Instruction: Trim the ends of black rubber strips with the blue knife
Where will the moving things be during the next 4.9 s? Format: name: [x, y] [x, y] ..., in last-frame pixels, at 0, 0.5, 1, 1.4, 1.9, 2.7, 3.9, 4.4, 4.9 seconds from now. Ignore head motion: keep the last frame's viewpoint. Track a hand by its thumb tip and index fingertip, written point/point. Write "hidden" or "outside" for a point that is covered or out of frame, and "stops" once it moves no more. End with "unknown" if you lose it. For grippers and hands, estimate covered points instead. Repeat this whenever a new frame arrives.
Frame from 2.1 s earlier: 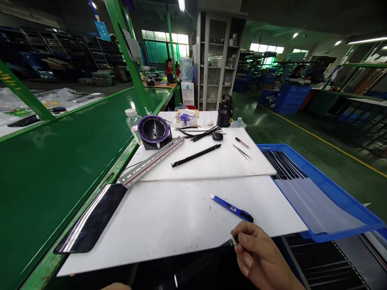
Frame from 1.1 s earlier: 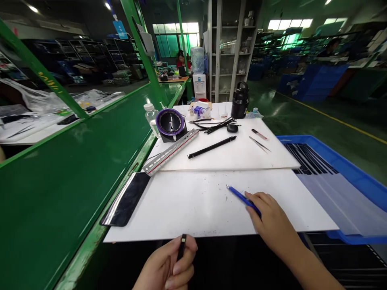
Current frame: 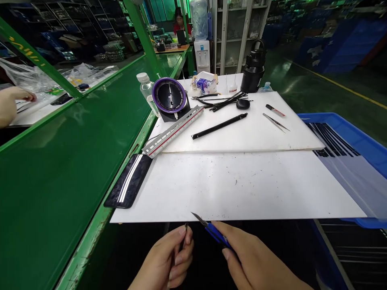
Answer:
blue utility knife: [217, 234] [197, 225] [195, 225] [194, 224] [193, 222] [193, 222] [213, 234] [215, 235] [197, 216]
black rubber strip: [184, 239] [188, 230] [190, 226] [190, 226] [191, 227] [190, 226] [191, 225] [192, 226] [186, 231]
left hand: [185, 224]/[188, 243] [190, 219]/[192, 238] [191, 217]/[191, 240] [191, 217]/[191, 240] [192, 219]/[188, 239] [192, 219]/[186, 242] [192, 219]/[185, 240] [193, 220]/[185, 241] [189, 227]/[190, 244]
right hand: [228, 252]/[208, 223] [221, 256]/[197, 221] [222, 253]/[196, 220] [221, 252]/[196, 219] [219, 251]/[198, 221] [221, 252]/[198, 220] [223, 256]/[198, 220] [221, 255]/[197, 220] [227, 253]/[204, 219]

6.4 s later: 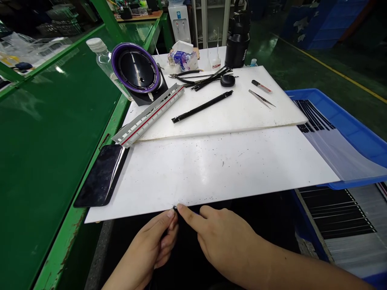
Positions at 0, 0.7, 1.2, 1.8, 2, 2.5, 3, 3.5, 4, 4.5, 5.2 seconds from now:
blue utility knife: [178, 209] [179, 210] [200, 214] [198, 217] [180, 208] [178, 209] [178, 209] [178, 209] [178, 209] [200, 216] [189, 204]
black rubber strip: [173, 217] [174, 216] [173, 217] [173, 217] [174, 214] [174, 213] [174, 213] [175, 213] [174, 213] [175, 216] [165, 239]
left hand: [177, 209]/[172, 233] [176, 210]/[170, 233] [176, 209]/[172, 233] [176, 207]/[174, 231] [175, 209]/[170, 233] [175, 208]/[170, 231] [176, 208]/[171, 232] [175, 208]/[170, 232] [175, 210]/[170, 231] [175, 208]/[171, 231] [171, 213]/[181, 229]
right hand: [202, 230]/[179, 206] [203, 229]/[180, 207] [203, 229]/[181, 205] [205, 234]/[180, 206] [203, 228]/[180, 206] [204, 229]/[180, 207] [204, 228]/[180, 207] [203, 231]/[180, 208] [203, 228]/[180, 206] [204, 233]/[180, 207] [217, 233]/[192, 202]

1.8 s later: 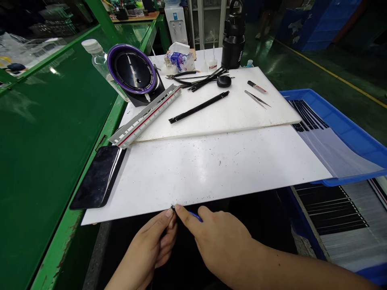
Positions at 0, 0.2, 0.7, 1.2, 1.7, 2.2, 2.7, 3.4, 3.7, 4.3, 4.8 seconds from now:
blue utility knife: [196, 216] [177, 207] [176, 208] [176, 208] [176, 208] [176, 208] [197, 215] [187, 203] [183, 205] [176, 209] [189, 220]
black rubber strip: [171, 217] [172, 214] [172, 213] [172, 213] [173, 213] [172, 213] [172, 216] [163, 238] [163, 244] [168, 237] [166, 235]
left hand: [174, 207]/[172, 231] [173, 208]/[168, 232] [173, 207]/[168, 230] [173, 208]/[169, 231] [173, 208]/[168, 231] [173, 209]/[168, 230] [173, 208]/[169, 230] [168, 212]/[179, 228] [172, 213]/[175, 229] [173, 210]/[175, 239] [171, 209]/[174, 235]
right hand: [202, 233]/[178, 205] [200, 227]/[178, 206] [202, 227]/[178, 206] [201, 226]/[178, 206] [201, 229]/[178, 207] [200, 226]/[177, 205] [202, 231]/[178, 206] [215, 231]/[190, 201] [209, 234]/[185, 204] [198, 238]/[176, 207] [192, 247]/[174, 207]

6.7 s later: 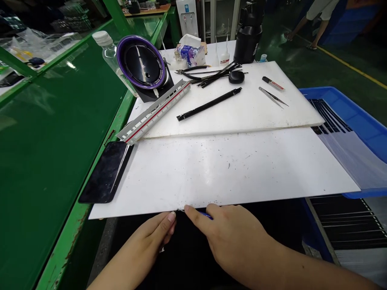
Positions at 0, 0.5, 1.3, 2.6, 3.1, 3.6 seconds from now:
blue utility knife: [206, 214] [204, 215] [205, 208] [248, 167] stops
black rubber strip: [176, 213] [177, 212] [175, 214] hidden hidden [206, 226]
right hand: [211, 234]/[187, 208] [211, 235]/[187, 206] [221, 234]/[193, 199] unknown

